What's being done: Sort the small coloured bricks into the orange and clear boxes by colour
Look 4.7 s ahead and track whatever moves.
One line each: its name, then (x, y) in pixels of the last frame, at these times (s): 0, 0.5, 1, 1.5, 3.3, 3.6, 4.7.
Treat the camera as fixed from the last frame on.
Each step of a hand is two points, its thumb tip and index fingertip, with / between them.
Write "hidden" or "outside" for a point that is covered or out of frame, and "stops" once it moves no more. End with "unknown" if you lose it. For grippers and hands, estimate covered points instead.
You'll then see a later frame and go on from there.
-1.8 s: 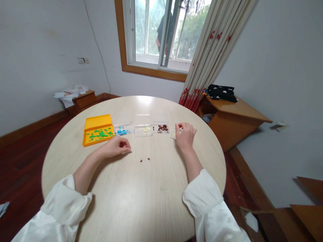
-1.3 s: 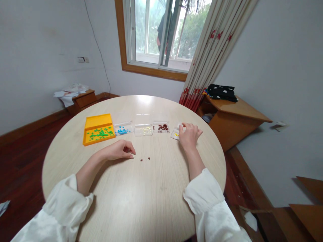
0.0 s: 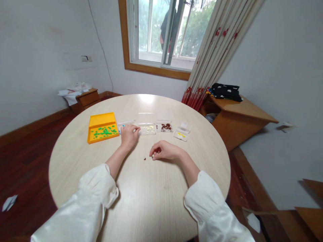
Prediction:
small brown brick: (152, 157) (162, 132) hidden hidden hidden hidden hidden
small brown brick: (145, 159) (145, 159) (145, 151) (144, 143) hidden hidden hidden
left hand: (139, 128)/(140, 131) (146, 138)/(142, 146) (151, 155)/(142, 159) (144, 143)/(141, 151) (92, 125)/(88, 119) (90, 126)/(89, 118) (108, 140)/(106, 127)
right hand: (152, 160)/(150, 158) (160, 132)/(161, 133) (171, 126)/(170, 122) (147, 147)/(146, 142) (114, 147)/(115, 132) (112, 147)/(114, 135) (127, 132)/(121, 125)

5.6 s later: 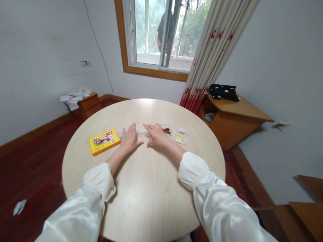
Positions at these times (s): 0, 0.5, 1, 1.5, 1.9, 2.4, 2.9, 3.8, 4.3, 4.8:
clear box for pale yellow bricks: (144, 136) (152, 136) (152, 136) (152, 136) (152, 136) (152, 136) (152, 136) (152, 136) (144, 136) (131, 123)
clear box for brown bricks: (166, 130) (160, 134) (162, 143) (160, 144) (161, 145) (161, 144) (162, 145) (157, 148) (144, 134) (132, 122)
small clear box for yellow bricks: (181, 136) (181, 136) (181, 136) (181, 136) (181, 136) (177, 137) (177, 141) (162, 144) (145, 131) (133, 118)
left hand: (142, 142)/(136, 123) (147, 142)/(146, 132) (145, 141)/(146, 133) (162, 154)/(157, 132) (163, 154)/(162, 140) (161, 151)/(162, 141) (160, 152)/(162, 142) (157, 155)/(156, 148) (140, 141)/(142, 130) (129, 131)/(130, 116)
right hand: (147, 145)/(142, 125) (155, 127)/(153, 118) (162, 137)/(157, 126) (162, 139)/(159, 132) (164, 156)/(160, 146) (177, 144)/(177, 126) (179, 147)/(175, 138) (165, 154)/(158, 139) (147, 140)/(142, 124) (136, 129)/(127, 113)

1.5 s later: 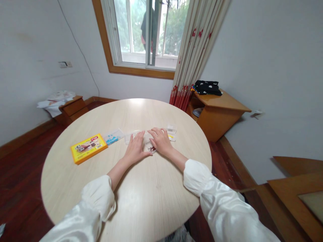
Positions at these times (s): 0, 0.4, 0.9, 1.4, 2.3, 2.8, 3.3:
clear box for pale yellow bricks: (132, 137) (132, 137) (132, 137) (132, 137) (132, 137) (129, 138) (113, 126)
clear box for brown bricks: (150, 144) (151, 144) (151, 143) (152, 144) (147, 148) (133, 135) (119, 124)
small clear box for yellow bricks: (171, 134) (171, 134) (166, 135) (166, 138) (151, 143) (134, 131) (119, 120)
left hand: (152, 153)/(145, 132) (152, 153)/(151, 140) (150, 150)/(151, 141) (150, 152)/(151, 142) (146, 155)/(145, 148) (128, 142)/(129, 131) (116, 134)/(115, 118)
right hand: (151, 138)/(147, 131) (153, 155)/(149, 145) (166, 141)/(165, 124) (169, 144)/(164, 136) (154, 153)/(147, 139) (136, 141)/(129, 125) (123, 130)/(112, 115)

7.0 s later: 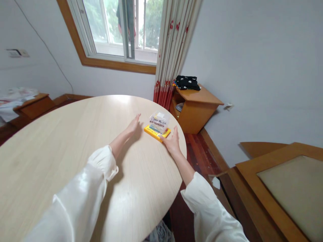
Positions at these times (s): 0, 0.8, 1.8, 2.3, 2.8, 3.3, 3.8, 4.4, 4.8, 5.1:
small clear box for yellow bricks: hidden (161, 117) (161, 117) (159, 115) (158, 112) (86, 151) (91, 147) (108, 140) (104, 136) (71, 140)
left hand: (138, 113)/(142, 114) (107, 153)/(103, 142) (68, 146)/(59, 153) (67, 147)/(59, 152) (66, 147)/(58, 153) (84, 142)/(94, 140) (90, 140)/(97, 139) (108, 145)/(107, 137) (97, 141)/(96, 134) (61, 140)/(73, 137)

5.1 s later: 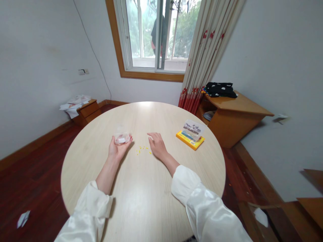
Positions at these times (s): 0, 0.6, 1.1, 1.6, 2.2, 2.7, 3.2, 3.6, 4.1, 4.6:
clear box for brown bricks: (193, 127) (193, 127) (193, 127) (188, 125) (135, 144) (138, 144) (145, 138) (147, 137) (143, 136) (116, 133)
small clear box for yellow bricks: (122, 136) (159, 126) (164, 126) stops
left hand: (115, 135)/(123, 134) (125, 136)/(132, 134) (120, 136)/(127, 135) (121, 136)/(128, 135) (132, 136)/(140, 138) (133, 135)/(142, 137) (138, 138)/(139, 134) (144, 144)/(142, 134) (138, 139)/(136, 130) (104, 135)/(115, 131)
right hand: (149, 138)/(146, 133) (156, 132)/(156, 134) (164, 130)/(164, 125) (185, 129)/(188, 118) (135, 149)/(137, 137) (144, 140)/(139, 135) (155, 134)/(150, 132) (157, 135)/(154, 132) (154, 135)/(151, 133) (149, 151)/(141, 149)

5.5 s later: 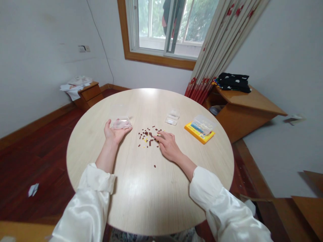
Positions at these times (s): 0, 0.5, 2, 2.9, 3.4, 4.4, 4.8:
clear box for pale yellow bricks: (203, 124) (203, 124) (201, 117) (145, 135) (152, 134) (154, 131) (135, 119)
clear box for brown bricks: (121, 122) (126, 120) (138, 116) stops
left hand: (111, 119)/(119, 118) (121, 121)/(119, 114) (123, 114)/(121, 112) (147, 132)/(145, 126) (146, 128)/(144, 123) (146, 137)/(147, 129) (134, 126)/(129, 123)
right hand: (161, 142)/(153, 138) (167, 141)/(161, 136) (195, 120)/(201, 113) (149, 135)/(145, 131) (165, 125)/(158, 124) (169, 125)/(164, 122) (164, 127)/(163, 119)

